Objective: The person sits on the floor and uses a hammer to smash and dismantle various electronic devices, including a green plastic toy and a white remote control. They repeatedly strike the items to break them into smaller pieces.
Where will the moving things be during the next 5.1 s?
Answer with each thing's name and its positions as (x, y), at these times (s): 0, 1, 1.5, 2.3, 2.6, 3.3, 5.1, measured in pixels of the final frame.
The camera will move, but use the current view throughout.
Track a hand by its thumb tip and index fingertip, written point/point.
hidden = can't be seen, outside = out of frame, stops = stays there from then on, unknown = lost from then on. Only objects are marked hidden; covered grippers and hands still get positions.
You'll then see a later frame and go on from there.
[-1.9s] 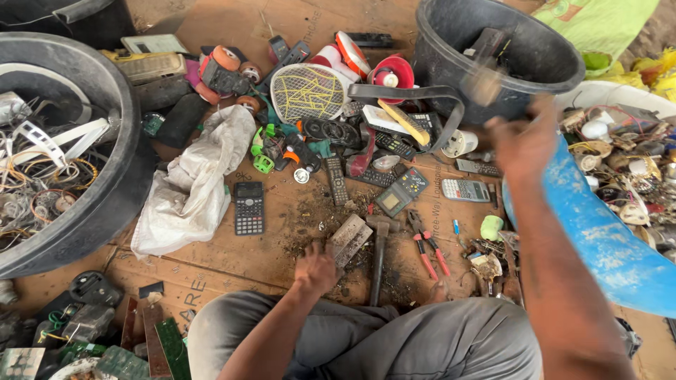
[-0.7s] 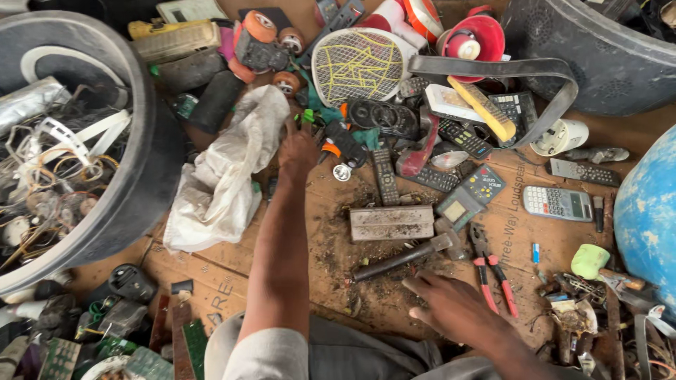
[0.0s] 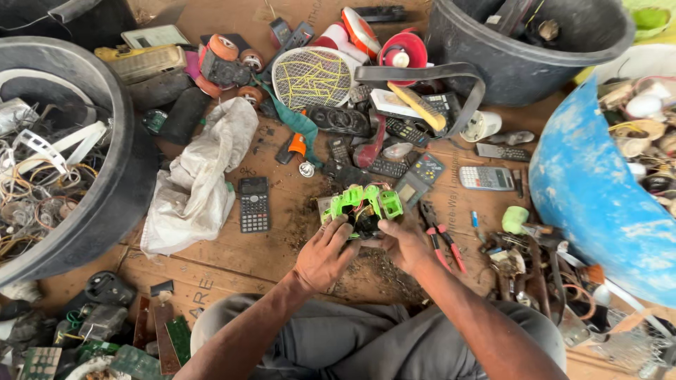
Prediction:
green plastic toy car: (364, 209) (339, 195) (339, 191) (339, 195) (341, 187) (349, 205) (351, 201)
red-handled pliers: (439, 236) (432, 221) (442, 233) (394, 194) (368, 210) (373, 221) (487, 200)
left hand: (348, 255)/(357, 240) (343, 227)/(322, 184) (328, 219)/(316, 184) (314, 227)/(316, 187) (317, 216)/(317, 194) (331, 226)/(329, 204) (330, 217)/(320, 199)
right hand: (382, 225)/(382, 196) (413, 237)/(425, 242) (441, 241)/(446, 248) (381, 222)/(384, 216) (374, 229)/(382, 236) (377, 230)/(381, 233) (465, 191)/(450, 180)

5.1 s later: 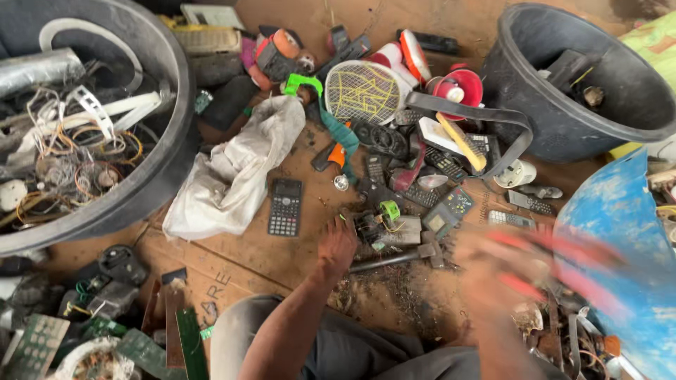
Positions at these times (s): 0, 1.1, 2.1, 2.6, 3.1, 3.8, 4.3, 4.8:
green plastic toy car: (377, 223) (373, 227) (371, 237) (382, 246) (368, 228) (363, 214) (376, 233) (366, 226)
red-handled pliers: (549, 264) (385, 234) (436, 262) (427, 226) (449, 237) (393, 231) (396, 249) (383, 250)
left hand: (348, 232)/(341, 212) (347, 233)/(344, 224) (359, 262)/(338, 239) (351, 243)/(350, 223) (365, 241)/(355, 249) (362, 251)/(346, 241) (382, 272)/(360, 234) (378, 245)/(360, 223)
right hand: (517, 246)/(504, 231) (391, 262)/(393, 262) (426, 259)/(419, 253) (418, 248)/(412, 250) (432, 251)/(427, 248) (401, 253)/(405, 260) (387, 269)/(387, 279) (378, 275)/(372, 274)

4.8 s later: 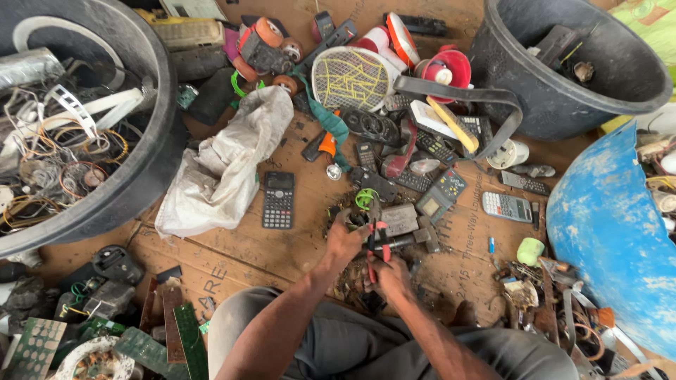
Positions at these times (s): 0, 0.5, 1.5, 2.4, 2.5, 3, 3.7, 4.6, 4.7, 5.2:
green plastic toy car: (359, 211) (359, 218) (363, 226) (372, 228) (370, 230) (366, 225) (347, 225) (347, 228) (344, 222) (349, 220)
red-handled pliers: (378, 234) (387, 243) (449, 269) (423, 239) (459, 273) (489, 276) (396, 233) (399, 227) (410, 234) (442, 209)
left hand: (372, 230)/(353, 209) (350, 217)/(350, 215) (346, 220)/(348, 223) (352, 220)/(353, 223) (352, 223)/(353, 226) (352, 221)/(353, 223) (337, 211)/(339, 215) (351, 227)/(351, 217) (353, 227)/(349, 216) (395, 242)/(386, 236)
right hand: (374, 259)/(369, 258) (391, 265)/(388, 265) (423, 253)/(422, 247) (412, 252)/(416, 242) (422, 265)/(423, 254) (450, 256)/(441, 252) (396, 259)/(390, 263) (395, 257)/(392, 245) (399, 250)/(399, 240) (426, 223)/(429, 218)

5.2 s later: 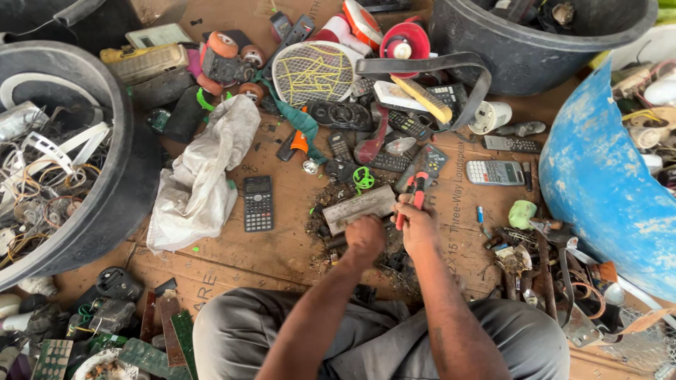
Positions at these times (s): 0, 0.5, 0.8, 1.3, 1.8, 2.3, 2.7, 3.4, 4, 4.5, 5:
green plastic toy car: (329, 213) (334, 211) (343, 218) (342, 207) (346, 206) (353, 207) (352, 204) (353, 220) (327, 221) (316, 218) (304, 214)
red-handled pliers: (415, 188) (398, 189) (377, 209) (365, 216) (362, 232) (345, 215) (352, 217) (375, 208) (385, 223) (382, 247) (382, 247)
round green plastic fragment: hidden hidden hidden hidden hidden hidden hidden hidden (363, 258) (398, 225) (441, 186)
left hand: (378, 227)/(371, 223) (321, 215)/(322, 215) (326, 230)/(326, 225) (334, 220)/(331, 218) (340, 226)/(337, 228) (343, 230)/(343, 229) (345, 230)/(344, 232) (346, 233)/(346, 233) (320, 225)/(318, 227) (317, 223)/(313, 226) (304, 215)/(301, 219)
right hand: (401, 205)/(404, 198) (380, 207)/(382, 205) (378, 230)/(383, 226) (376, 231)/(387, 216) (384, 241)/(389, 225) (369, 229)/(375, 222) (374, 231)/(379, 235) (388, 225)/(391, 219) (387, 235)/(396, 228) (369, 263)/(371, 247) (439, 173)/(437, 170)

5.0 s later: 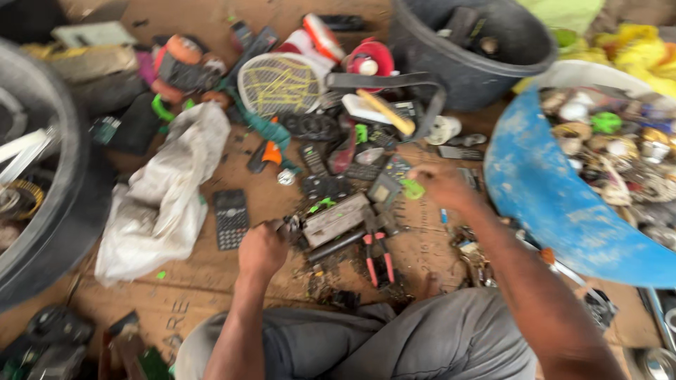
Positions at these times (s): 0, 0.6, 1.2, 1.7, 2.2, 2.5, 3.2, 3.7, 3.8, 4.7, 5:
green plastic toy car: (287, 225) (303, 224) (287, 233) hidden hidden hidden hidden hidden hidden hidden hidden
flat black plastic casing: (326, 189) (326, 189) (326, 189) (326, 189) (326, 189) (326, 189) (311, 192) (330, 227) (333, 237) (342, 247) (341, 247)
small black plastic piece: (345, 300) (345, 300) (345, 300) (345, 300) (350, 294) (371, 272) hidden hidden hidden hidden hidden
left hand: (288, 225)/(284, 230) (304, 222)/(311, 223) (289, 234)/(291, 232) (323, 261)/(317, 255) (334, 301)/(335, 292) (356, 278)/(355, 267) (291, 217)/(281, 211) (308, 209)/(315, 210) (313, 215)/(320, 219) (326, 233)/(333, 223) (324, 227)/(324, 236)
right hand: (413, 177)/(409, 175) (403, 162)/(399, 151) (445, 249)/(438, 230) (384, 281)/(381, 252) (458, 239)/(477, 224) (369, 281)/(369, 253) (321, 200)/(312, 179) (332, 228)/(333, 225) (334, 240)/(338, 234) (343, 246)/(343, 227) (339, 247)/(342, 240)

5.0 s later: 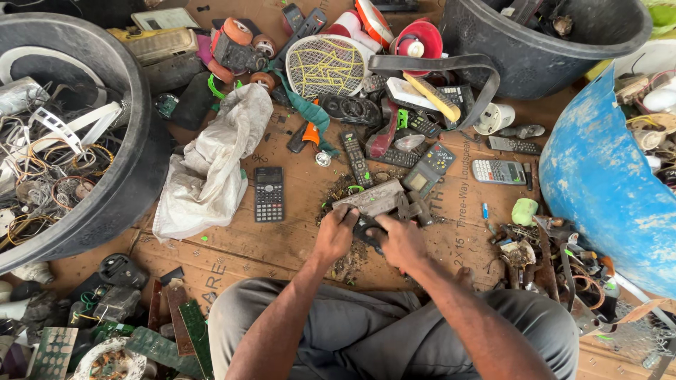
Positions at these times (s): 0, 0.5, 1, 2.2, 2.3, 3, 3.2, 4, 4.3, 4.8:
red-handled pliers: (398, 236) (401, 230) (404, 225) (366, 215) (375, 193) (453, 232) (385, 204) (374, 238) stops
flat black plastic casing: (369, 231) (371, 219) (347, 209) (350, 222) (351, 210) (351, 207) (352, 222) (277, 170) (291, 174) (308, 171)
left hand: (354, 210)/(354, 219) (354, 204)/(346, 198) (346, 220)/(346, 229) (343, 224)/(341, 223) (343, 227)/(342, 226) (342, 220)/(340, 220) (342, 221)/(339, 220) (277, 181)/(278, 178) (294, 185)/(293, 182) (307, 186)/(305, 188)
right hand: (367, 231)/(371, 224) (374, 221)/(372, 218) (398, 253)/(414, 221) (374, 228)/(384, 231) (379, 218)/(387, 218) (395, 212)/(395, 209) (394, 226)/(400, 224) (378, 224)/(380, 211) (349, 188)/(356, 184) (388, 185)/(380, 172)

